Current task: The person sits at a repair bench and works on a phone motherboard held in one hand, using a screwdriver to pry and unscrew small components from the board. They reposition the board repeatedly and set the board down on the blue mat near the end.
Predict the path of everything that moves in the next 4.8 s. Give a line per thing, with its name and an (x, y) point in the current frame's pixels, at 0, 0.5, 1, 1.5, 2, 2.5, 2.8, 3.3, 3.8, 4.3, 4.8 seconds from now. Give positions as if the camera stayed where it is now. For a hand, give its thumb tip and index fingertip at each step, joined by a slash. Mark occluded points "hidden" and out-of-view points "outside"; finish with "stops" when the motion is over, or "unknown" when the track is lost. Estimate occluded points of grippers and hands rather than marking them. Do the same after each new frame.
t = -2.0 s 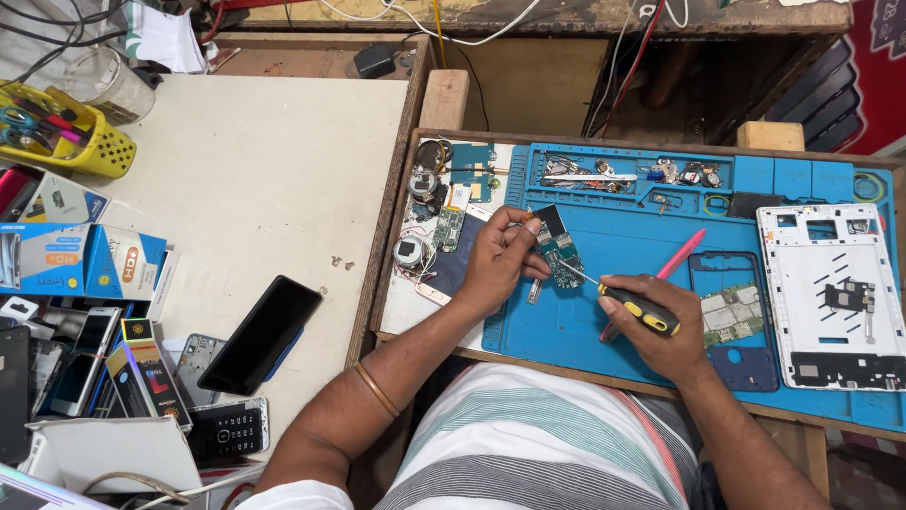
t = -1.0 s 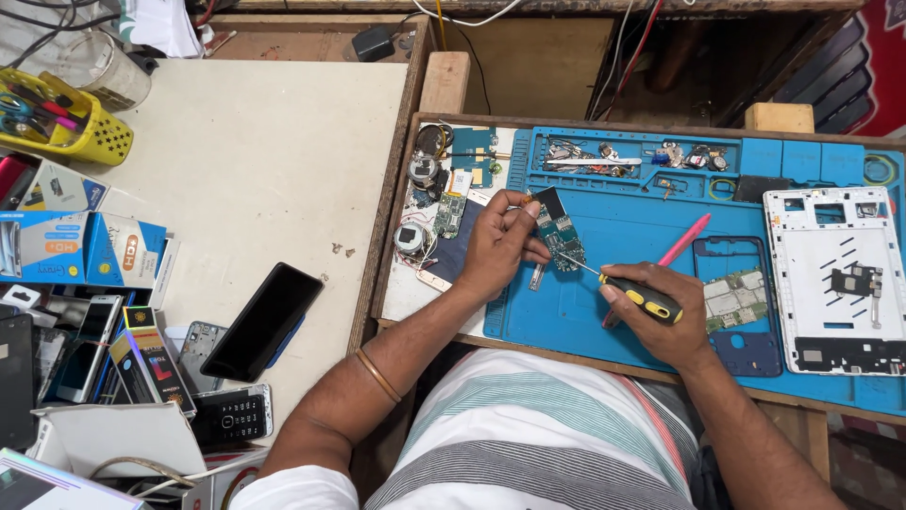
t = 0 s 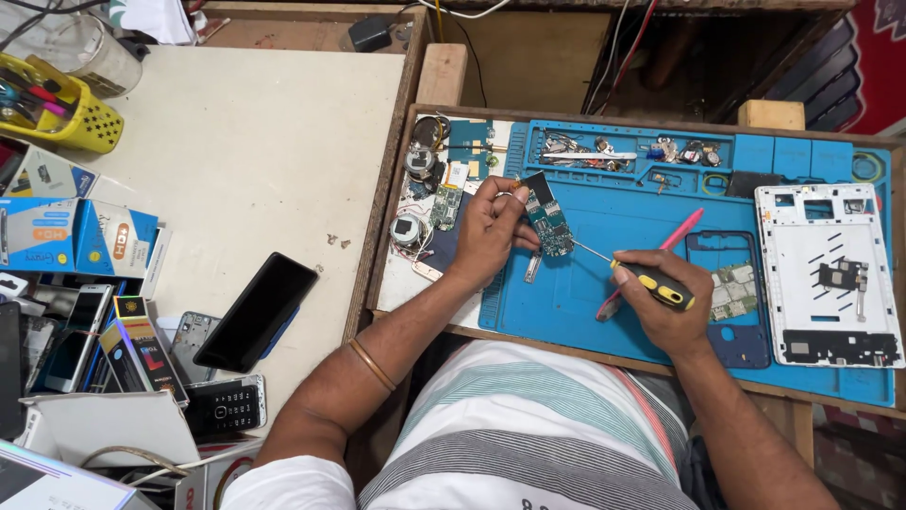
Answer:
green phone motherboard with small black screen: (546, 214) (553, 219) (558, 223) (598, 283) (600, 289) (602, 288) stops
black and yellow screwdriver: (641, 278) (640, 285) (643, 280) (650, 265) (647, 267) (647, 266) (647, 265) (653, 263) (646, 260) stops
left hand: (523, 194)/(526, 192) (531, 196)/(533, 194) (536, 197)/(540, 194) (584, 255)/(589, 252) (588, 261)/(594, 260) (586, 258)/(598, 248) (587, 258)/(599, 247) (590, 265)/(599, 247) (584, 255)/(594, 243) (588, 258)/(598, 247) (590, 263)/(597, 264)
right hand: (620, 273)/(620, 257) (617, 280)/(621, 262) (621, 276)/(624, 257) (620, 272)/(631, 244) (620, 271)/(628, 248) (621, 270)/(630, 246) (621, 271)/(630, 247) (624, 268)/(635, 245) (620, 270)/(626, 243) stops

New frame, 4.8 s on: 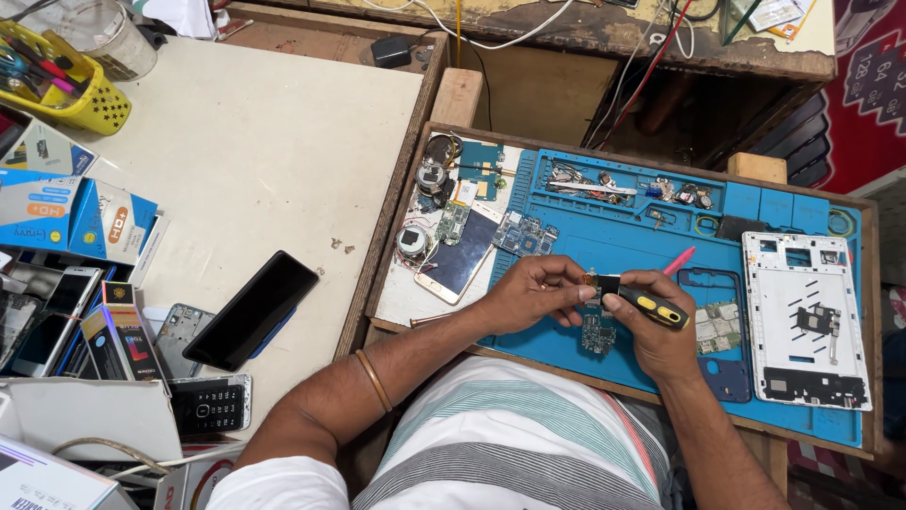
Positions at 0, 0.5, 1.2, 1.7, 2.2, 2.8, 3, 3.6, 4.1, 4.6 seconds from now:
green phone motherboard with small black screen: (599, 313) (597, 310) (586, 273) (585, 272) (583, 269) (563, 243) (557, 238) stops
black and yellow screwdriver: (636, 297) (634, 297) (650, 292) (656, 295) (655, 304) (630, 318) (629, 320) stops
left hand: (584, 291)/(590, 292) (582, 289)/(587, 291) (564, 253)/(568, 254) (563, 253)/(566, 253) (559, 248)/(564, 249) (541, 223)/(542, 226) stops
right hand: (611, 301)/(618, 281) (610, 303)/(615, 281) (633, 287)/(631, 272) (644, 290)/(638, 275) (636, 296)/(637, 277) (606, 312)/(613, 292) (604, 315)/(609, 294) (599, 317)/(603, 296) stops

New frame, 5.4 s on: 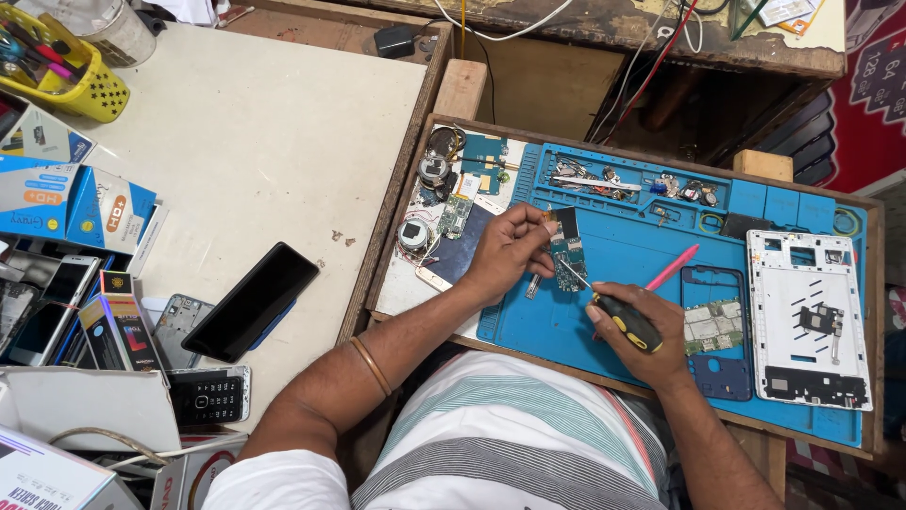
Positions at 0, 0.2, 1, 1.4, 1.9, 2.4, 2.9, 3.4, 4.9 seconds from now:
green phone motherboard with small black screen: (566, 249) (557, 235) (559, 232) (593, 283) (598, 308) (597, 302) (596, 302) (596, 302) (583, 265)
black and yellow screwdriver: (614, 312) (616, 317) (642, 317) (658, 289) (642, 293) (640, 299) (639, 299) stops
left hand: (550, 225)/(549, 228) (539, 213)/(538, 218) (539, 212)/(540, 216) (576, 262)/(581, 259) (585, 285)/(591, 283) (583, 280)/(591, 277) (583, 278)/(590, 275) (584, 279)/(590, 275) (562, 242)/(567, 229)
right hand: (593, 313)/(597, 290) (592, 315)/(596, 294) (619, 302)/(620, 289) (628, 288)/(641, 264) (616, 298)/(623, 276) (616, 299)/(619, 281) (616, 300)/(618, 280) (616, 300)/(619, 282) (605, 307)/(609, 280)

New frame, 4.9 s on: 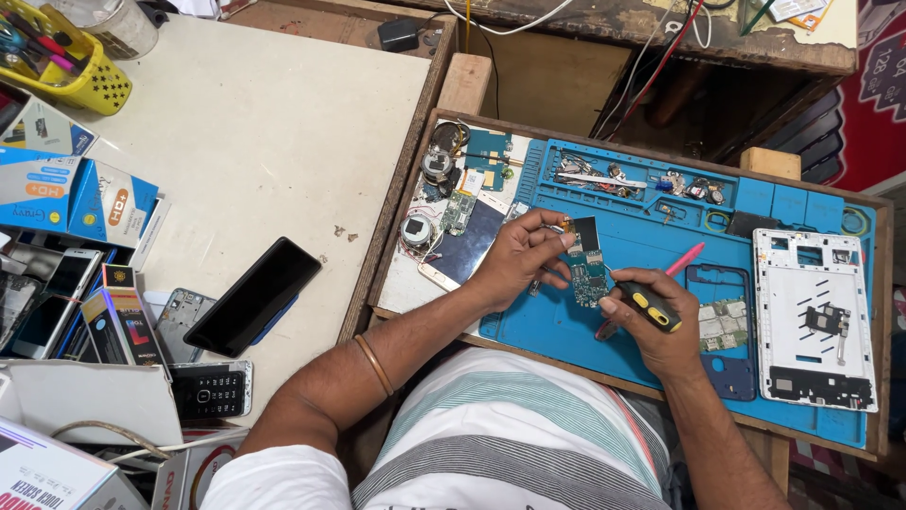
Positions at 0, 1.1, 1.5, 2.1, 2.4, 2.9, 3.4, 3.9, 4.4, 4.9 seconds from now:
green phone motherboard with small black screen: (586, 262) (588, 263) (589, 264) (582, 246) (578, 248) (577, 256) (580, 264) (578, 261) (567, 249) (563, 241)
black and yellow screwdriver: (636, 299) (638, 298) (639, 299) (661, 297) (639, 312) (640, 320) (637, 318) (630, 318) (633, 320) (638, 317)
left hand: (566, 239)/(571, 226) (568, 240)/(574, 224) (569, 241)/(574, 224) (561, 227)/(562, 216) (559, 230)/(559, 220) (562, 236)/(563, 224) (568, 240)/(569, 229) (566, 237)/(569, 226) (555, 224)/(558, 213) (546, 220)/(547, 207)
right hand: (608, 304)/(613, 278) (611, 303)/(616, 278) (612, 302)/(617, 278) (640, 291)/(639, 269) (619, 307)/(622, 282) (618, 309)/(618, 287) (615, 310)/(617, 286) (606, 316)/(608, 290) (608, 314)/(611, 291) (614, 311)/(628, 292)

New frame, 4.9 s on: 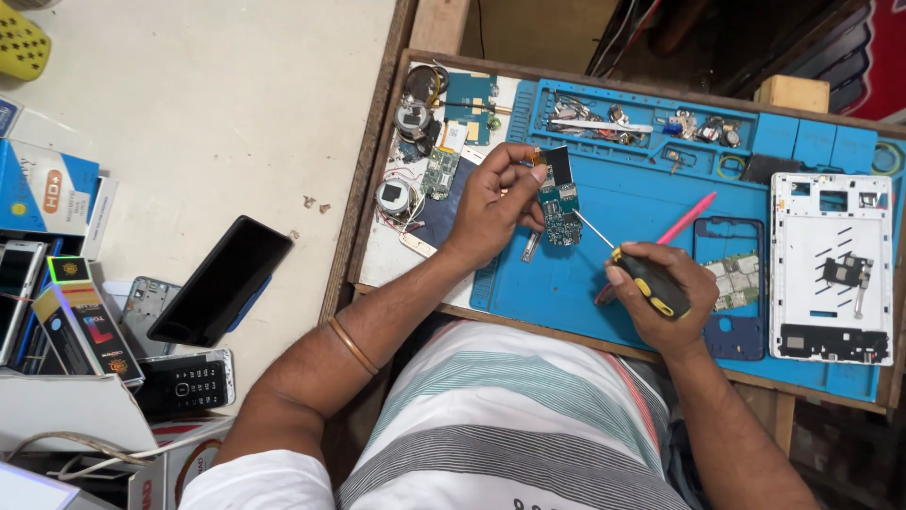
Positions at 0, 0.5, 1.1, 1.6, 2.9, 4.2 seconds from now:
green phone motherboard with small black screen: (559, 195) (556, 195) (562, 203) (563, 206) (545, 183) (554, 200)
black and yellow screwdriver: (640, 275) (645, 264) (627, 276) (619, 276) (621, 278) (658, 249)
left hand: (540, 173)/(540, 158) (538, 173)/(539, 156) (545, 182)/(546, 164) (548, 184)/(548, 168) (525, 162)/(524, 148) (537, 175)/(541, 159)
right hand: (615, 269)/(629, 248) (618, 262)/(629, 239) (600, 274)/(612, 249) (595, 273)/(604, 252) (595, 271)/(603, 251) (633, 244)/(641, 220)

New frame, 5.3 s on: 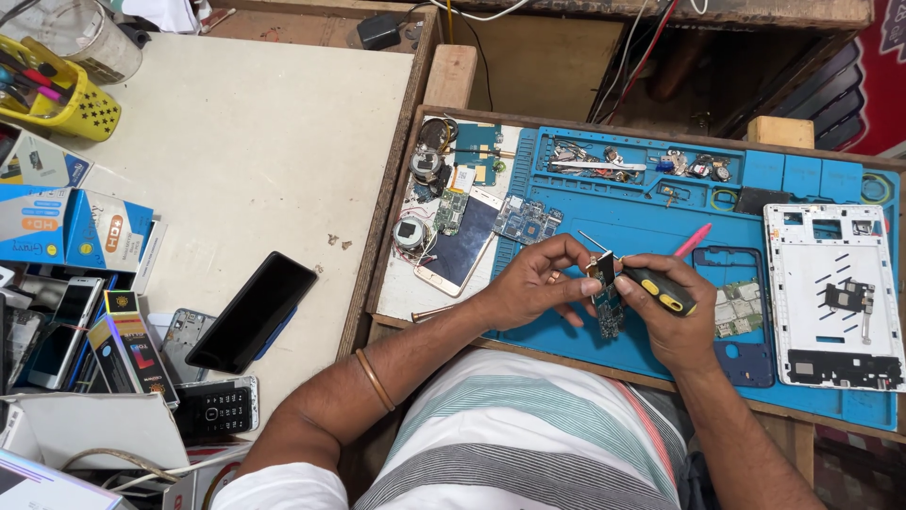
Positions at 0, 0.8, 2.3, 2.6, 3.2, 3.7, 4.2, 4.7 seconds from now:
green phone motherboard with small black screen: (606, 295) (593, 283) (593, 296) (606, 293) (601, 283) (602, 285) (563, 231) (571, 243)
black and yellow screwdriver: (647, 283) (628, 280) (630, 289) (641, 284) (637, 289) (637, 291) (637, 293) (623, 297)
left hand: (588, 284)/(590, 274) (585, 271)/(583, 242) (588, 272)/(595, 264) (589, 279)/(591, 268) (582, 265)/(585, 260) (581, 263)/(587, 263) (541, 211)/(543, 214) (551, 220)/(551, 223)
right hand: (623, 284)/(628, 263) (596, 304)/(611, 261) (613, 290)/(605, 283) (626, 283)/(617, 274) (617, 287)/(612, 277) (619, 284)/(613, 277) (620, 294)/(631, 271) (608, 300)/(613, 274)

